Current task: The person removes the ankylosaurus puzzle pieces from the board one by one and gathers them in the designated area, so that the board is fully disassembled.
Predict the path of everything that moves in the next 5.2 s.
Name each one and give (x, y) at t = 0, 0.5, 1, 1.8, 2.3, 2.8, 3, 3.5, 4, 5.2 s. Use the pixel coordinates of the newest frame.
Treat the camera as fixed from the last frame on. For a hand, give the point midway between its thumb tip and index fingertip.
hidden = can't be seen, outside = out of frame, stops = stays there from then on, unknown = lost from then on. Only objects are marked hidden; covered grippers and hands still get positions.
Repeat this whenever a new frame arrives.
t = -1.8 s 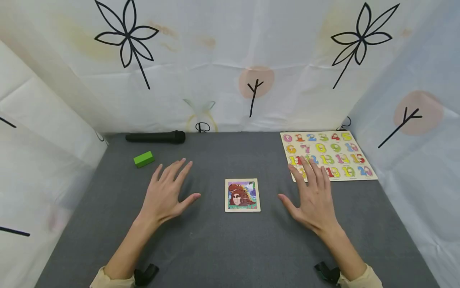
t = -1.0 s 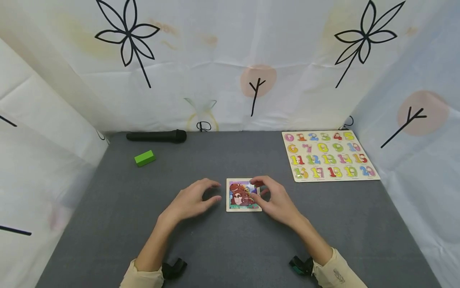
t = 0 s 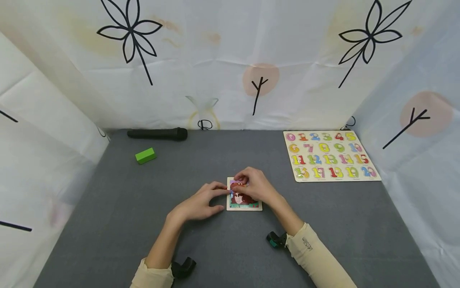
pink and red corner puzzle piece: (235, 184) (235, 184) (235, 184) (235, 184) (235, 184) (236, 183) (236, 183) (239, 181) (258, 175) (267, 178)
right hand: (233, 185) (233, 186) (233, 187) (233, 186) (233, 186) (232, 185) (232, 184) (235, 181) (258, 174) (265, 177)

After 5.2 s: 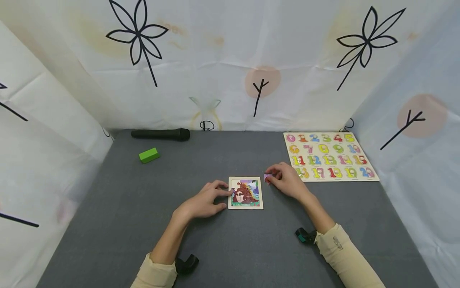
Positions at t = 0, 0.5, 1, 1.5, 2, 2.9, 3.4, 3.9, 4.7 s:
right hand: (266, 177) (253, 183) (242, 187) (241, 188) stops

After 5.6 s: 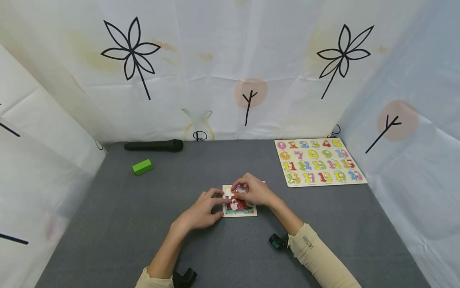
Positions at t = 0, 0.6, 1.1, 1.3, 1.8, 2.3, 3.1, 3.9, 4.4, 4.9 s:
purple and red edge puzzle piece: (239, 190) (239, 189) (249, 188) (257, 186) (271, 185) stops
right hand: (232, 194) (234, 189) (247, 186) (256, 184) (269, 183) (268, 183) (238, 192) (242, 194) stops

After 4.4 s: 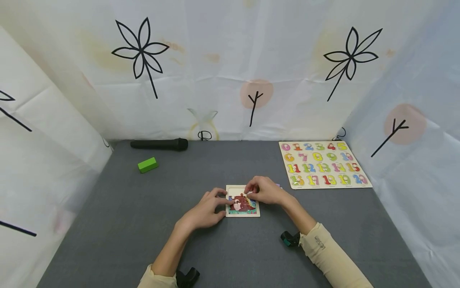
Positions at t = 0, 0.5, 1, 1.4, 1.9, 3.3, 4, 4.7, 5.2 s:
purple and white corner puzzle piece: (251, 192) (250, 192) (251, 190) (252, 191) (261, 189) (284, 189) stops
right hand: (246, 197) (246, 196) (245, 194) (248, 191) (260, 187) (283, 187) (276, 188) (238, 194) (229, 197)

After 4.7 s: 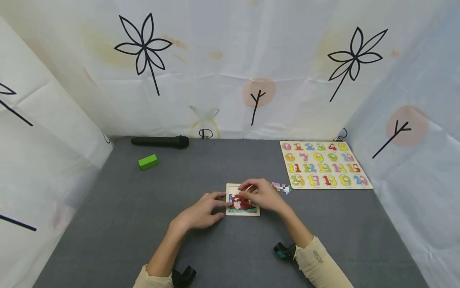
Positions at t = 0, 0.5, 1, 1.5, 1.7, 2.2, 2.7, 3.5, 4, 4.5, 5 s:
blue and red dinosaur face puzzle piece: (234, 200) (234, 199) (234, 199) (234, 199) (234, 198) (233, 198) (234, 197) (235, 193) (252, 193) (266, 196) (266, 196)
right hand: (239, 193) (229, 195) (230, 199) (230, 199) (230, 198) (230, 198) (230, 198) (231, 194) (250, 192) (265, 197) (264, 197)

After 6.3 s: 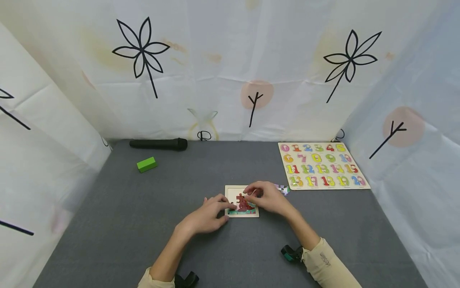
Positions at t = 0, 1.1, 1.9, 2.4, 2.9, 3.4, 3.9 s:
red dinosaur body puzzle piece: (242, 201) (243, 199) (246, 197) (264, 196) (278, 196) stops
right hand: (245, 197) (236, 201) (240, 199) (259, 197) (275, 197) stops

